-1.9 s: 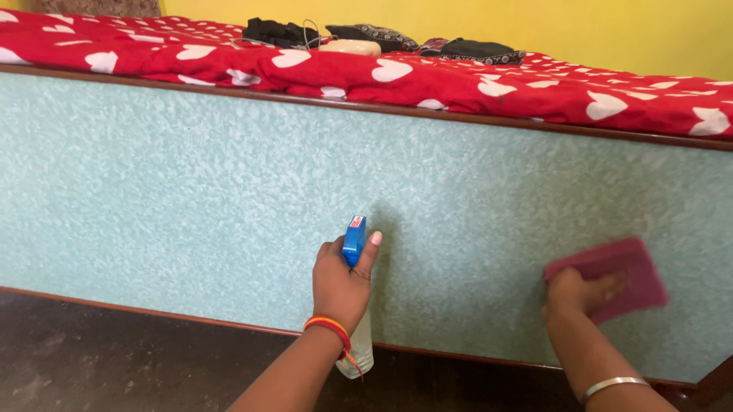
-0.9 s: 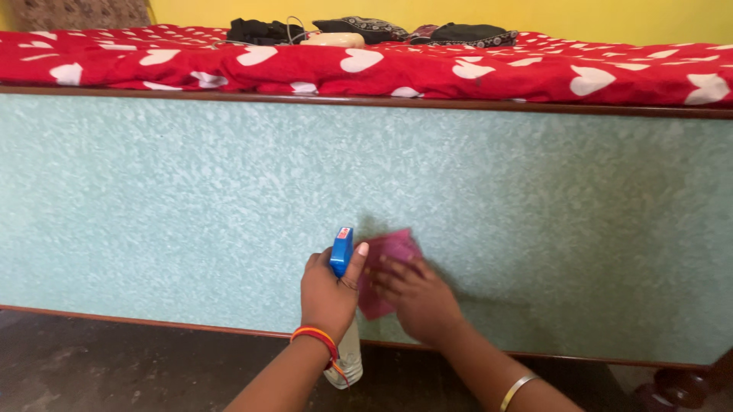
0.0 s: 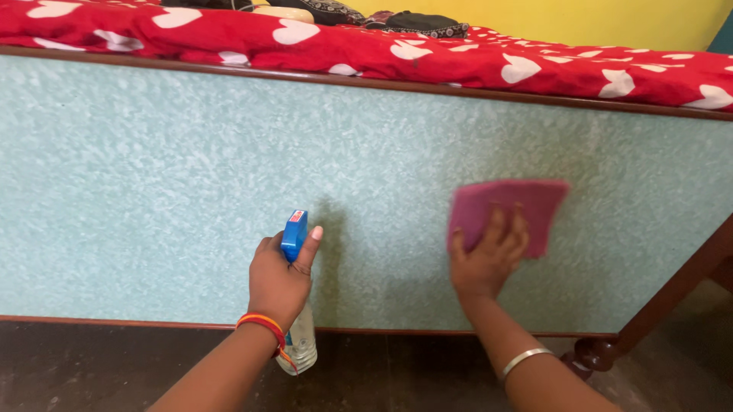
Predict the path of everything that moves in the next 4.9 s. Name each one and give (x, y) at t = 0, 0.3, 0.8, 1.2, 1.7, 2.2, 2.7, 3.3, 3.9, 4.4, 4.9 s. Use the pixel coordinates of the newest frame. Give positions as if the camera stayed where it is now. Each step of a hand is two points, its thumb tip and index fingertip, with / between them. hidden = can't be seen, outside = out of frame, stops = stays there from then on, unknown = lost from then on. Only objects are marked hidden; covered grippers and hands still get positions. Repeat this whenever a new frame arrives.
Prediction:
clear spray bottle with blue nozzle: (295, 292) (305, 297) (306, 295) (305, 295) (296, 297) (290, 300) (273, 298) (267, 299) (292, 288) (418, 258) (357, 259)
folded pink cleaning cloth: (504, 220) (391, 249) (434, 244) (546, 260) (371, 190) (374, 174) (551, 210) (279, 215) (561, 206) (509, 286) (527, 274)
left hand: (319, 233)/(301, 248) (328, 238)/(311, 252) (328, 236)/(310, 257) (327, 235)/(311, 260) (317, 236)/(301, 249) (312, 239)/(297, 250) (295, 232)/(279, 250) (288, 239)/(272, 256) (316, 248)/(298, 257) (447, 215)/(422, 237) (376, 195)/(359, 223)
right hand: (458, 232)/(498, 208) (395, 280)/(374, 263) (441, 276)/(419, 247) (503, 254)/(556, 250) (363, 244)/(346, 201) (376, 221)/(363, 175) (507, 196)/(560, 197) (295, 262)/(271, 246) (520, 193)/(568, 181) (530, 259)/(520, 266) (521, 246)/(528, 255)

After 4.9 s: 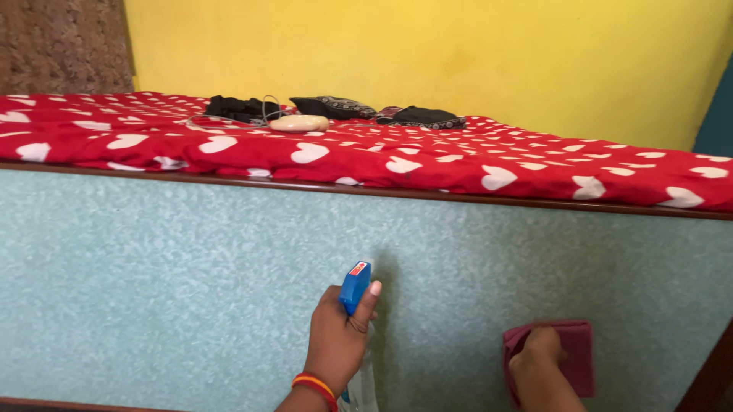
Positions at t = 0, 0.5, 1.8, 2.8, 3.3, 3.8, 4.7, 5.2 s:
clear spray bottle with blue nozzle: (359, 347) (301, 350) (264, 369) (256, 370) (246, 368) (254, 369) (229, 377) (206, 369)
folded pink cleaning cloth: (552, 359) (462, 284) (421, 277) (557, 319) (328, 265) (316, 304) (476, 242) (234, 291)
left hand: (377, 285)/(363, 309) (314, 291)/(306, 323) (280, 308)/(274, 334) (270, 304)/(269, 333) (261, 303)/(257, 335) (269, 305)/(262, 335) (243, 301)/(240, 331) (220, 298)/(215, 313)
right hand: (542, 328)/(552, 338) (421, 324)/(443, 287) (391, 306)/(396, 276) (551, 309)/(583, 324) (315, 290)/(305, 252) (307, 330)/(293, 303) (442, 242)/(484, 216) (214, 337)/(206, 293)

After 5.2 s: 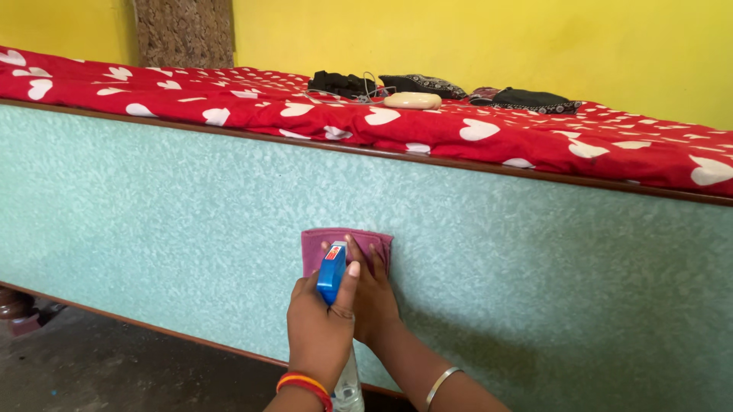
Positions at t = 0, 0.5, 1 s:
clear spray bottle with blue nozzle: (339, 330) (360, 336) (379, 336)
folded pink cleaning cloth: (347, 261) (645, 311) (551, 296)
left hand: (355, 265)/(342, 279) (375, 266)/(363, 294) (395, 266)/(383, 292)
right hand: (328, 301)/(323, 260) (597, 319)/(636, 279) (512, 312)/(534, 278)

